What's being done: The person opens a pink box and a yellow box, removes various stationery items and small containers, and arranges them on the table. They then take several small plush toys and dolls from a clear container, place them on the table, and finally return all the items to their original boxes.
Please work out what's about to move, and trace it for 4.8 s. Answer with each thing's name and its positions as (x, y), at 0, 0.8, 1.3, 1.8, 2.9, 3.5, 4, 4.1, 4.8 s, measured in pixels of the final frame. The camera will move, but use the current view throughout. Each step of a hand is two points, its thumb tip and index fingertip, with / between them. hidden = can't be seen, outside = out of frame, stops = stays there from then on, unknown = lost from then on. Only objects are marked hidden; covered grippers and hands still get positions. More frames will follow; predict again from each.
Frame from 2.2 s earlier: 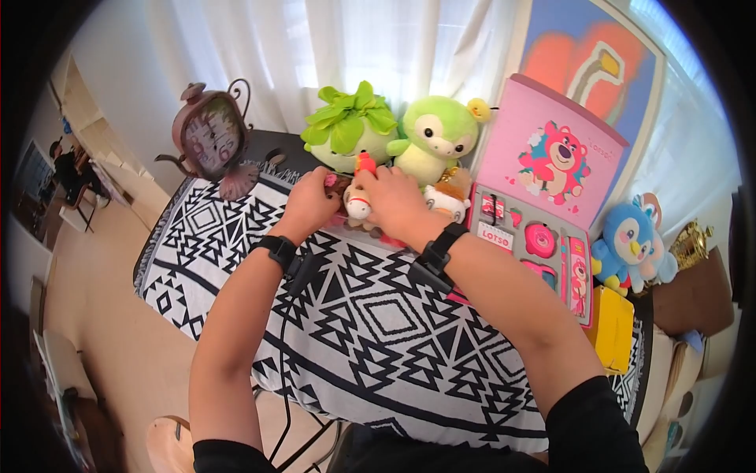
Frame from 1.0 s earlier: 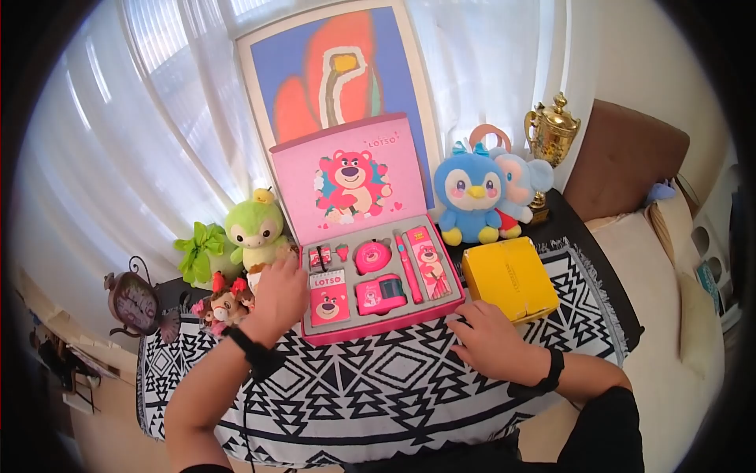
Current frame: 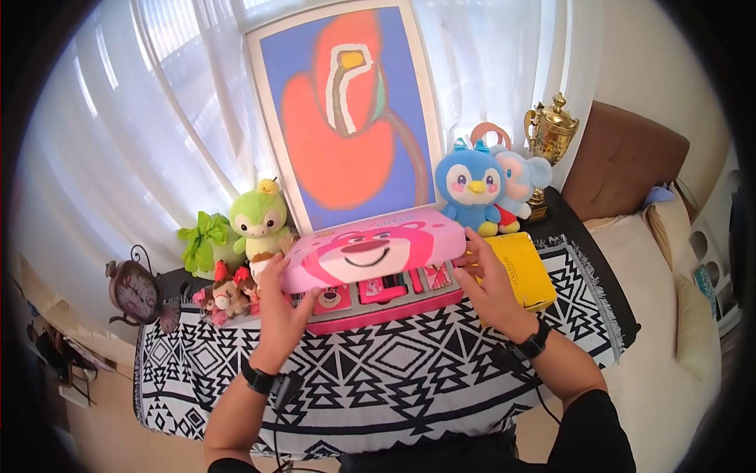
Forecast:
pink Lotso gift box: (376, 266) (377, 271) (378, 273) (378, 273) (378, 273) (377, 272) (369, 243) (369, 233) (368, 225)
left hand: (312, 292)/(284, 260) (321, 321)/(306, 301) (318, 321)/(307, 306) (287, 304)/(276, 291) (316, 331)/(304, 309) (312, 327)/(306, 309) (276, 222)/(274, 201) (290, 198)/(282, 179) (348, 251)/(343, 243)
right hand: (455, 273)/(464, 231) (454, 291)/(451, 276) (454, 305)/(452, 285) (455, 306)/(455, 287) (481, 314)/(489, 287) (444, 310)/(454, 278) (434, 192)/(455, 153) (411, 170)/(433, 133) (365, 265)/(381, 242)

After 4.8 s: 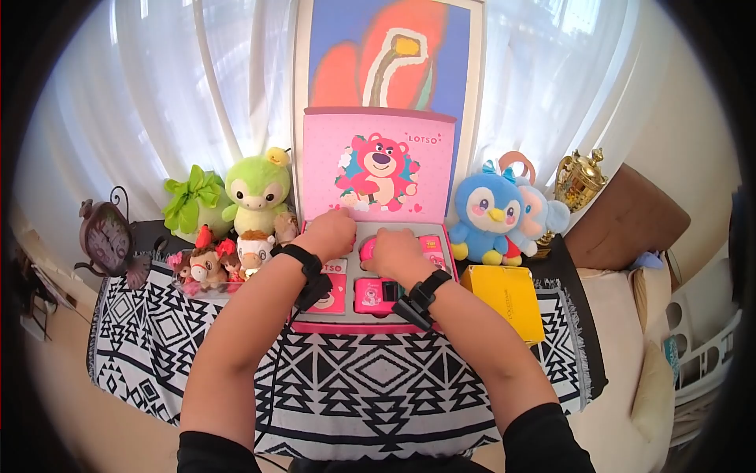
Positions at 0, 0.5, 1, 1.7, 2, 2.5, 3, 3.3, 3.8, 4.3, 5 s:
round pink case: (372, 250) (375, 249) (400, 350) (422, 378) stops
pink pencil sharpener: (376, 296) (376, 296) (376, 296) (376, 296) (373, 293) (376, 287) (363, 420) (372, 414) (380, 415) (342, 383) (348, 390)
pink pen with blue buttons: (416, 275) (416, 275) (416, 275) (416, 275) (416, 275) (416, 275) (416, 275) (416, 275) (416, 274) (416, 268) (380, 385)
left hand: (347, 247)/(344, 237) (344, 237)/(341, 238) (347, 248)/(346, 244) (353, 339)/(348, 330) (362, 308)/(355, 281) (367, 311)/(351, 277) (356, 357)/(357, 340) (348, 394)/(353, 383) (377, 439)/(391, 389) (342, 403)/(343, 353) (341, 414)/(346, 363)
right hand: (364, 266)/(384, 246) (368, 260)/(389, 230) (403, 371)/(405, 320) (401, 331)/(402, 300) (378, 310)/(382, 285) (380, 307)/(379, 269) (376, 437)/(367, 403) (391, 367)/(396, 345) (417, 310)/(419, 286) (421, 303)/(422, 296) (408, 430)/(397, 415)

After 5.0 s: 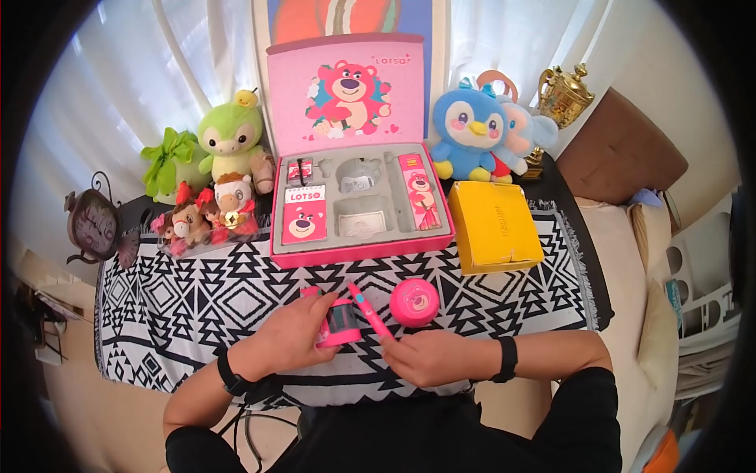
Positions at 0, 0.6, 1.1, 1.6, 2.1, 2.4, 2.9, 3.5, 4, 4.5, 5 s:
round pink case: (415, 302) (423, 304) (420, 317) (420, 317) (414, 315) stops
pink Lotso pencil carton: (419, 190) (420, 190) (416, 186) (409, 172) (428, 262) (435, 252) (421, 254) (414, 256) (412, 265) (414, 264) (372, 247)
bunch of pink pencils: hidden hidden hidden hidden hidden hidden (440, 272) (445, 267) (442, 281) (445, 289) (453, 295)
left hand: (333, 351)/(332, 294) (414, 333)/(433, 286) (412, 343)/(436, 294) (417, 341)/(436, 288) (400, 250)/(416, 234) (415, 223)/(426, 214) (395, 232)/(412, 218) (377, 249)/(398, 229) (383, 251)/(406, 233) (397, 244)/(416, 230) (340, 233)/(355, 214)
right hand: (405, 362)/(391, 346) (429, 210)/(435, 199) (414, 203)/(432, 194) (414, 190)/(425, 180) (437, 281)/(434, 265) (445, 294)/(440, 272) (450, 282)/(445, 288) (456, 281)/(456, 262) (452, 279)/(448, 265) (442, 298)/(438, 296) (479, 317)/(487, 321)

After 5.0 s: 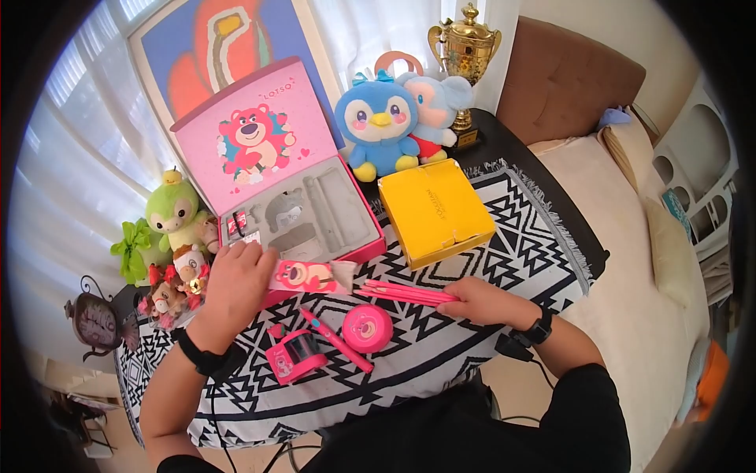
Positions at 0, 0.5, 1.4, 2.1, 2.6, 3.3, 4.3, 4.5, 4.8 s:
pink Lotso pencil carton: (305, 277) (341, 288) (352, 286) (352, 286) (352, 286) (352, 286) hidden hidden hidden
bunch of pink pencils: (409, 294) (414, 303) (449, 297) stops
yellow gift box: (437, 213) (437, 213) (442, 212) (443, 208) (442, 209) (464, 216) (474, 211) stops
translucent yellow packet: hidden hidden hidden hidden hidden (493, 249) (511, 245) (516, 238) (520, 229)
left hand: (266, 276)/(273, 255) (320, 315)/(302, 287) (416, 204)/(406, 180) (427, 175)/(408, 171) (424, 170)/(411, 173) (414, 159)/(402, 160) (498, 241)/(488, 232) (506, 232)/(494, 219) (509, 218)/(500, 200)
right hand: (437, 312)/(450, 312) (447, 308)/(449, 294) (481, 220)/(479, 224) (483, 221)/(488, 206) (483, 219)/(483, 202) (537, 238)/(538, 216) (523, 256)/(533, 245) (525, 256)/(533, 247) (527, 262)/(539, 226)

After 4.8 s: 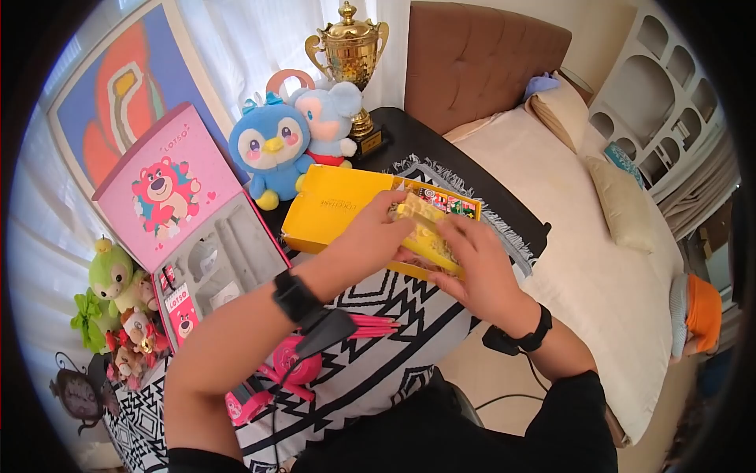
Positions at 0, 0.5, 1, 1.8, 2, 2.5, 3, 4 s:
translucent yellow packet: (426, 232) (357, 283) (374, 292) (374, 292) (374, 292) (374, 292) (341, 278) (350, 288)
small orange-yellow carton: (428, 221) (428, 221) (428, 219) (424, 221) (452, 205) (414, 289) (409, 281) (415, 279)
small multicolored patterned carton: (450, 205) (450, 205) (450, 205) (450, 205) (450, 205) (450, 205) (450, 205) (435, 198)
left hand: (410, 224)/(403, 204) (339, 283)/(336, 268) (367, 273)/(374, 250) (361, 267)/(376, 254) (361, 269)/(378, 254) (357, 267)/(374, 252) (381, 320)/(380, 300) (374, 260)/(381, 241)
right hand: (440, 266)/(444, 226) (389, 313)/(373, 292) (447, 233)/(451, 226) (440, 241)/(446, 223) (466, 225)/(472, 210) (439, 306)/(437, 283) (426, 301)/(432, 288) (451, 216)/(448, 193)

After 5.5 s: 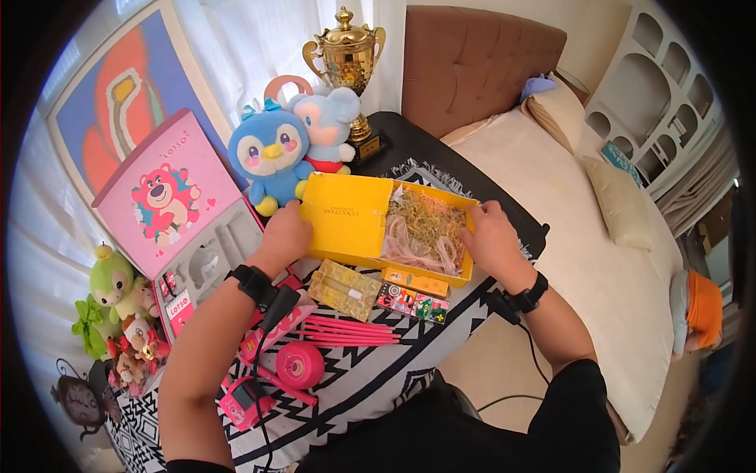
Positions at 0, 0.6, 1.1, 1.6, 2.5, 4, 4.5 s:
yellow gift box: (386, 227) (402, 215) (411, 213) (388, 210) stops
translucent yellow packet: (345, 290) (345, 290) (345, 290) (333, 299) (319, 310) stops
Lotso notepad: (181, 312) (181, 312) (181, 312) (187, 321) (162, 338) (225, 430) (225, 430)
small pink pack with black band: (168, 285) (168, 285) (168, 285) (168, 285) hidden (167, 288) (153, 294)
left hand: (306, 225)/(297, 207) (330, 205)/(329, 182) (328, 224)/(332, 198) (184, 318)/(176, 312) (150, 301)/(145, 304) (202, 368)/(191, 350) (199, 397)/(177, 374)
right hand: (466, 227)/(473, 208) (480, 219)/(474, 203) (486, 218)/(483, 203) (316, 297)/(298, 281) (267, 309)/(238, 300) (168, 287)/(165, 280) (160, 292)/(157, 287)

